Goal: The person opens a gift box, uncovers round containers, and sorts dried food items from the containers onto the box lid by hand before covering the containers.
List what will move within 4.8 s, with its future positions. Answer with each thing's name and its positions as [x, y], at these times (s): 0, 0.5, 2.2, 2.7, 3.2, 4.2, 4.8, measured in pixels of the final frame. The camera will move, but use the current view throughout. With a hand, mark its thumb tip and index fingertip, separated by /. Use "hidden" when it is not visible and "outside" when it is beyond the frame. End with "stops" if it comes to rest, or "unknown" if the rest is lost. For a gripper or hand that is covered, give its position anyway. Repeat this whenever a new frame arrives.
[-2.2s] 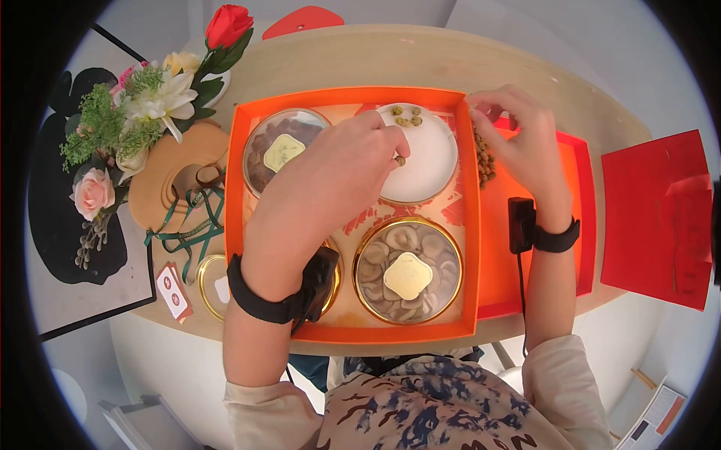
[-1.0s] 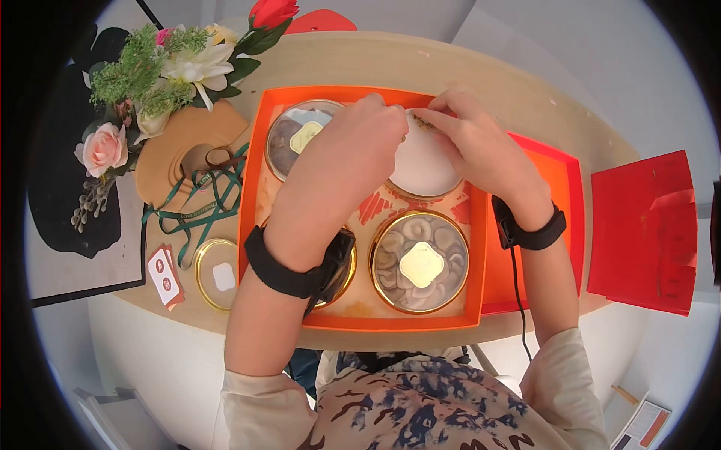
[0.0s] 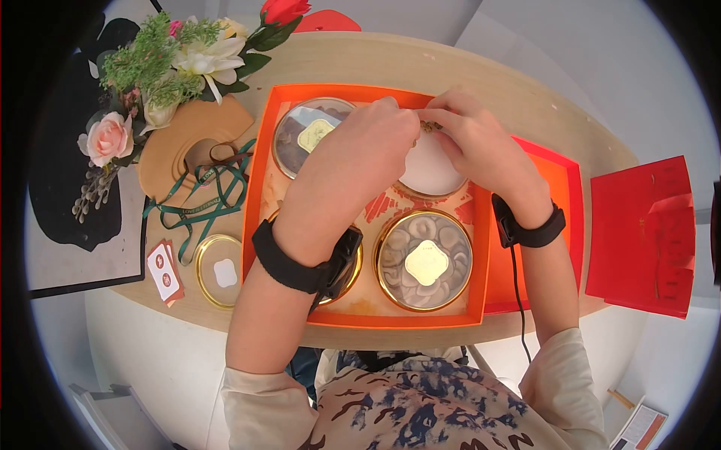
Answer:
small pinch of green dried buds: [413, 143] [415, 144] [414, 145] [414, 145] [414, 146] [441, 142] hidden
small bunch of green dried buds: [430, 126] [431, 128] [435, 126] [432, 128] [427, 129] [494, 131] hidden
left hand: [404, 137]/[405, 134] [403, 136]/[405, 135] [401, 138]/[404, 135] [402, 139]/[404, 136] [401, 140]/[404, 137] [432, 137]/[437, 130] [503, 164]/[504, 163]
right hand: [446, 133]/[425, 115] [445, 129]/[424, 114] [442, 130]/[421, 114] [442, 132]/[424, 116] [441, 134]/[421, 116] [510, 138]/[510, 129] [509, 164]/[510, 158]

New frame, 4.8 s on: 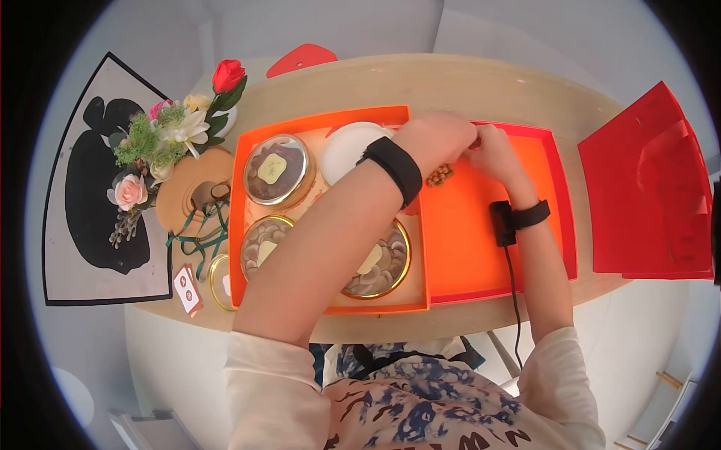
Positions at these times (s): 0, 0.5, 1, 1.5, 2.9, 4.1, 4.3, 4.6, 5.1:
left hand: [446, 150]/[449, 149] [427, 118]/[433, 110] [292, 250]/[298, 228] [297, 278]/[292, 260] [290, 269]/[282, 254] [294, 244]/[249, 210] [293, 242]/[250, 207] stops
right hand: [462, 149]/[464, 143] [453, 171]/[446, 142] [438, 189]/[429, 141] [459, 189]/[445, 147] [294, 195]/[247, 154] [294, 197]/[246, 163] stops

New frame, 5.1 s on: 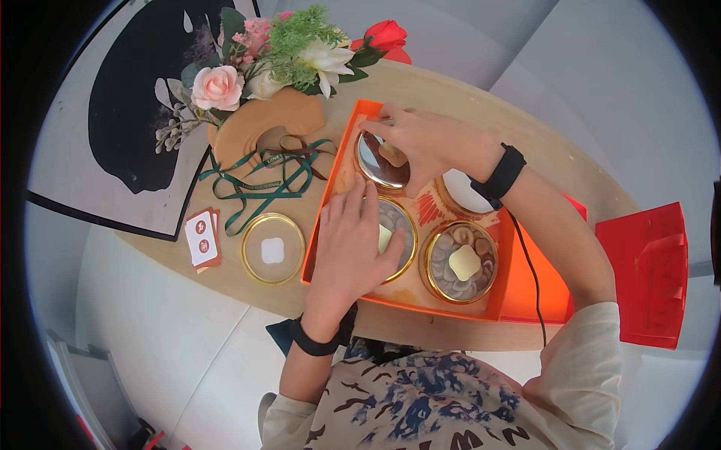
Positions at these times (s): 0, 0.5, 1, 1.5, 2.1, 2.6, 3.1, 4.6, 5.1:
clear round lid with gold rim and label: [388, 155] [390, 151] [406, 152] [396, 171] [400, 149] stops
round container of brown dried slices: [386, 162] [387, 157] [403, 165] [395, 179] [399, 159] stops
left hand: [398, 232]/[365, 181] [401, 230]/[364, 178] [417, 216]/[381, 123] [408, 233]/[381, 124] [400, 196]/[395, 112] [389, 198]/[384, 123] [400, 193]/[395, 132] [395, 189]/[398, 128] [396, 187]/[391, 122]
right hand: [410, 183]/[368, 129] [410, 184]/[364, 128] [429, 200]/[373, 99] [432, 224]/[383, 106] [418, 193]/[390, 93] [415, 192]/[390, 102] [411, 188]/[396, 105] [413, 190]/[398, 111] [416, 188]/[401, 113]

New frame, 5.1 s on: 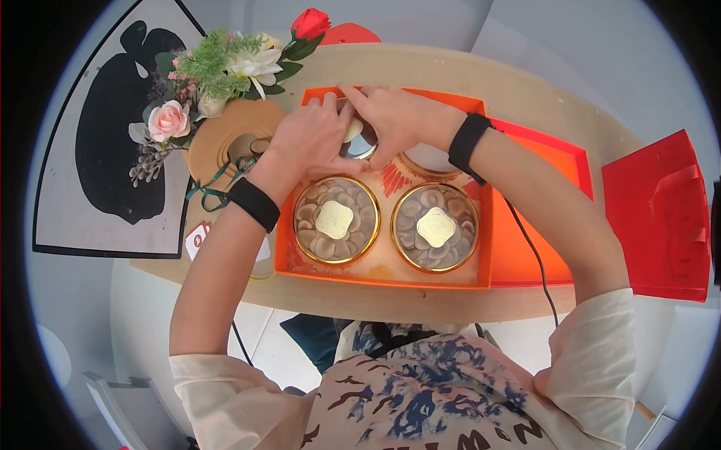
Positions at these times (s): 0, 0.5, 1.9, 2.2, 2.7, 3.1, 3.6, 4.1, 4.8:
clear round lid with gold rim and label: [354, 132] [354, 132] [352, 127] [346, 122] [220, 230] [238, 255] [256, 247] [252, 246] hidden
left hand: [357, 164]/[340, 102] [362, 162]/[341, 103] [358, 153]/[354, 96] [348, 154]/[352, 91] [247, 273]/[191, 172] [255, 286]/[203, 244] [275, 279]/[223, 241] [250, 231]/[234, 163] [334, 149]/[332, 123]
right hand: [376, 160]/[345, 91] [375, 164]/[346, 91] [370, 170]/[351, 85] [376, 168]/[346, 75] [371, 131]/[344, 95] [369, 143]/[344, 112] [365, 151]/[336, 115] [359, 151]/[340, 117] [366, 153]/[349, 129]

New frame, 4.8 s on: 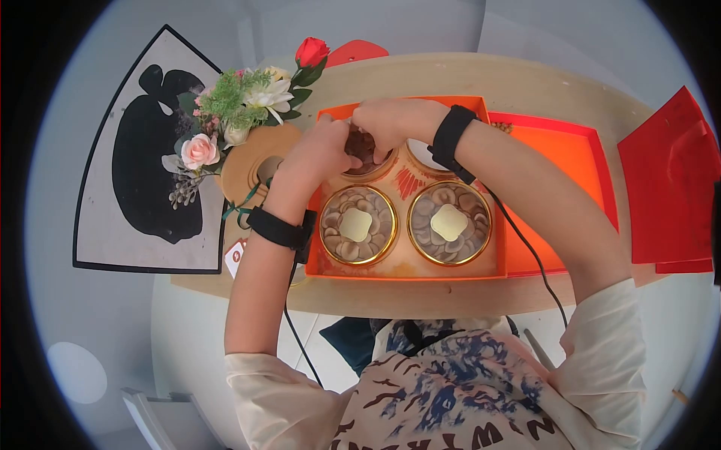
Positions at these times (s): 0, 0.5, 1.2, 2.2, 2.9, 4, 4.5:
bunch of brown dried slices: [359, 135] [358, 135] [358, 137] [354, 129] [389, 107] [584, 152] [583, 154]
left hand: [351, 161]/[346, 139] [357, 158]/[352, 134] [351, 159]/[352, 131] [339, 128]/[346, 127] [363, 154]/[356, 116] [365, 170]/[356, 128] [366, 160]/[366, 127]
right hand: [381, 161]/[363, 142] [376, 152]/[362, 134] [361, 141]/[360, 132] [361, 138]/[363, 128] [387, 109]/[380, 106] [585, 148]/[577, 143] [541, 96]/[534, 89]

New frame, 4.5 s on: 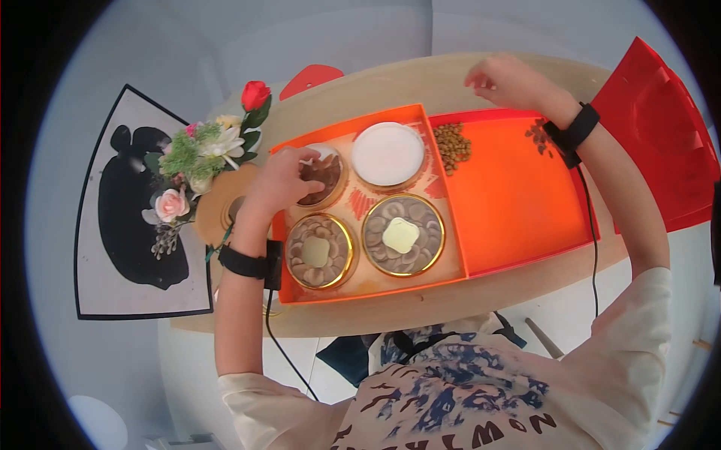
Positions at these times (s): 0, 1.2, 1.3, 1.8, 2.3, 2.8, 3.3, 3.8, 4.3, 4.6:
pinch of brown dried slices: hidden hidden hidden [316, 178] [316, 182] [313, 181] [306, 174] [314, 164] [421, 95] [528, 124]
left hand: [318, 189]/[315, 157] [309, 200]/[308, 174] [310, 200]/[309, 175] [309, 195]/[304, 172] [306, 187]/[305, 174] [305, 182]/[306, 168] [295, 167]/[298, 160] [313, 189]/[306, 168] [321, 189]/[312, 165] [321, 193]/[315, 167]
right hand: [481, 88]/[473, 82] [332, 189]/[317, 176] [331, 189]/[317, 176] [332, 191]/[318, 173] [322, 192]/[319, 173] [314, 189]/[315, 177] [311, 184]/[310, 164] [313, 167]/[311, 154] [417, 94]/[416, 93] [530, 121]/[529, 118]

